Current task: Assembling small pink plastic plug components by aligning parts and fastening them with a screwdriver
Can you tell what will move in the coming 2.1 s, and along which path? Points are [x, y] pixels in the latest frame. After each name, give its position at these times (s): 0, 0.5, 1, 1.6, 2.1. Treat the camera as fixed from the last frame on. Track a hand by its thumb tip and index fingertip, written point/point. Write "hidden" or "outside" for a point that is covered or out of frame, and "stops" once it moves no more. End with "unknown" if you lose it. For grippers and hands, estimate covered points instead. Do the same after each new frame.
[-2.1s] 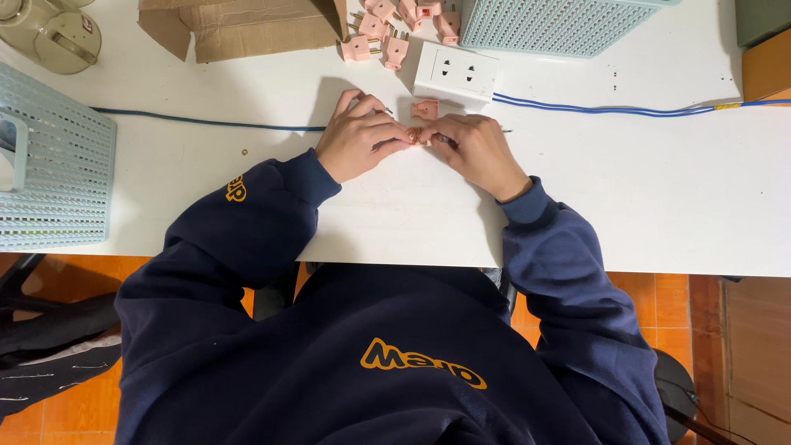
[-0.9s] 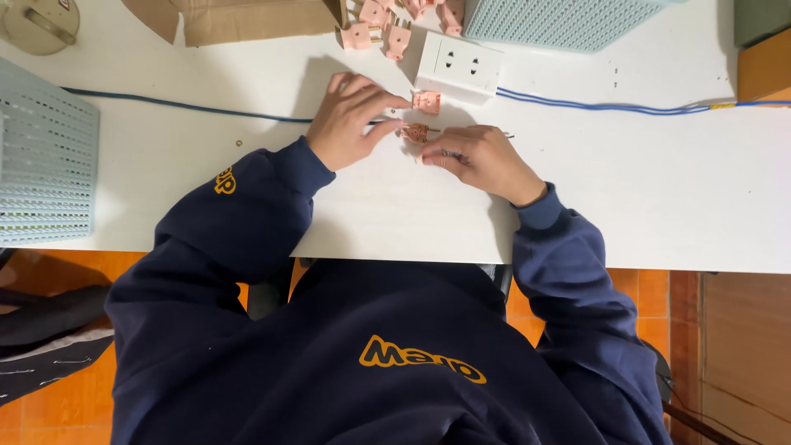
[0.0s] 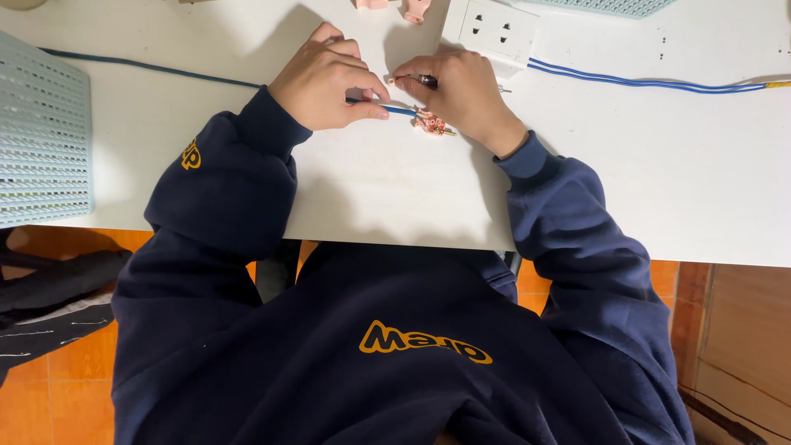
clear-handled screwdriver: [428, 80] [499, 89] [505, 62] [483, 75] [477, 83]
dark blue cable: [204, 77] [217, 81] [225, 80] stops
left hand: [391, 116]/[384, 101] [403, 92]/[384, 79] [404, 77]/[396, 69] [430, 90]/[434, 82] [428, 87]/[433, 81]
right hand: [402, 81]/[398, 79] [475, 74]/[464, 61] [496, 67]/[491, 38] [473, 76]/[463, 60] [462, 82]/[452, 70]

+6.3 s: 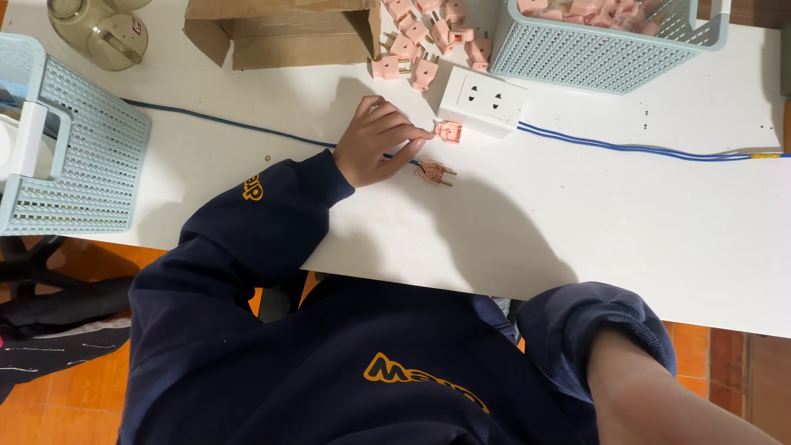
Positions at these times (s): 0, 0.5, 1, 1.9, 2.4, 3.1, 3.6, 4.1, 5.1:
clear-handled screwdriver: hidden [790, 424] [552, 109] [500, 118] [486, 120] [487, 124] [483, 127] [476, 135] [456, 145]
left hand: [418, 145]/[428, 137] [421, 160]/[434, 145] [432, 186]/[433, 166] [432, 176]/[425, 176] [433, 177]/[425, 175] [433, 175]/[433, 176] [433, 175]/[434, 176] [439, 175]/[436, 176] [430, 175]/[434, 176]

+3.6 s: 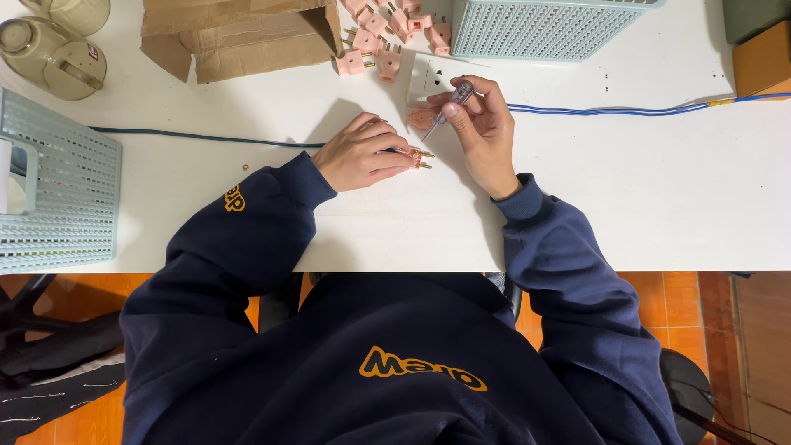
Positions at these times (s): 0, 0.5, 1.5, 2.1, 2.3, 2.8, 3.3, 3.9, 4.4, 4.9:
clear-handled screwdriver: [450, 106] [444, 115] [427, 128] stops
right hand: [448, 108]/[456, 87] [447, 116]/[447, 97] [423, 131]/[427, 108] [430, 128]/[430, 105] [423, 131]/[423, 103] [435, 129]/[426, 107] [440, 126]/[430, 101] [436, 129]/[429, 109] [429, 132]/[425, 108] [440, 129]/[433, 109]

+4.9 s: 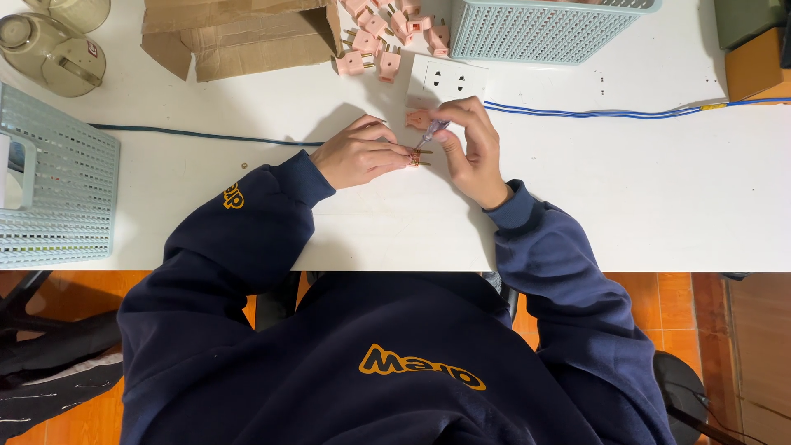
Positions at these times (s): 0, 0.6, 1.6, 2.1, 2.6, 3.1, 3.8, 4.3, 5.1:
right hand: [440, 130]/[434, 110] [428, 133]/[428, 115] [430, 127]/[428, 104] [426, 132]/[432, 113] [427, 137]/[429, 121] [432, 137]/[428, 125] [436, 133]/[425, 115] [429, 139]/[422, 118] [429, 142]/[417, 122]

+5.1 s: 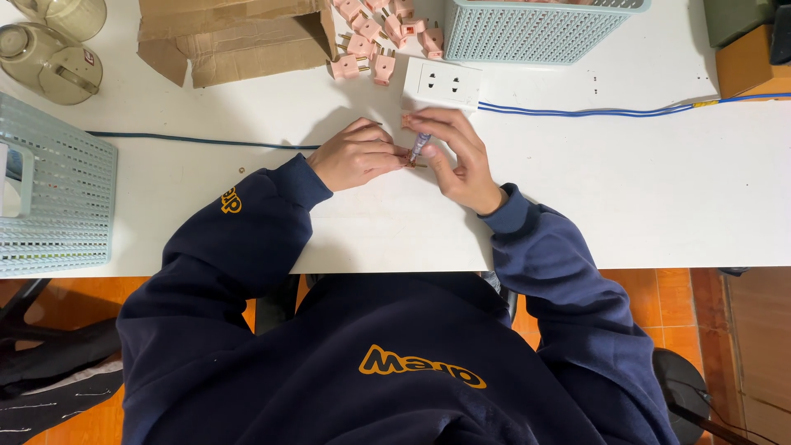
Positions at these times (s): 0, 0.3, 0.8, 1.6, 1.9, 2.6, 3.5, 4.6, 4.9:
clear-handled screwdriver: [420, 145] [420, 147] [421, 150] [421, 149] [424, 145] [424, 143] [423, 115] [412, 114] [414, 113]
left hand: [403, 165]/[406, 165] [402, 165]/[402, 165] [403, 165]/[404, 164] [403, 165]/[405, 163] [402, 165]/[403, 164] [401, 167]/[402, 166] [399, 164]/[397, 152] stops
right hand: [424, 144]/[411, 124] [433, 142]/[416, 127] [417, 147]/[410, 133] [420, 151]/[413, 131] [430, 142]/[415, 120] [426, 144]/[417, 116] [450, 122]/[445, 124] [412, 145]/[418, 136] [405, 159]/[414, 150]

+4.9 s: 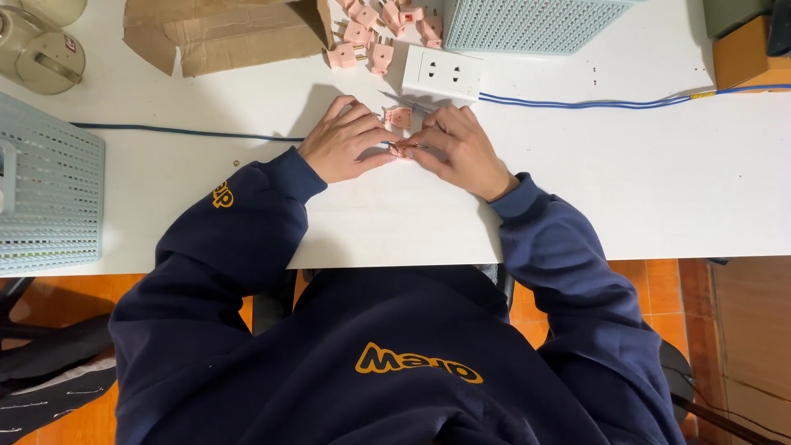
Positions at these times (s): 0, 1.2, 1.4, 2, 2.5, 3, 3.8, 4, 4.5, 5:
dark blue cable: [225, 133] [223, 136] [222, 136] [222, 136] [215, 127] [214, 121] [216, 118] stops
small pink cord clamp: hidden hidden hidden hidden [366, 121] [366, 121] [368, 125] [371, 124] [381, 127] [399, 145]
left hand: [395, 158]/[393, 139] [392, 144]/[392, 140] [392, 143]/[392, 140] [383, 140]/[382, 134] [366, 118]/[371, 112] [348, 100]/[353, 104] [375, 130]/[367, 116] [374, 126]/[367, 121] [381, 128]/[381, 124] [398, 139]/[404, 136]

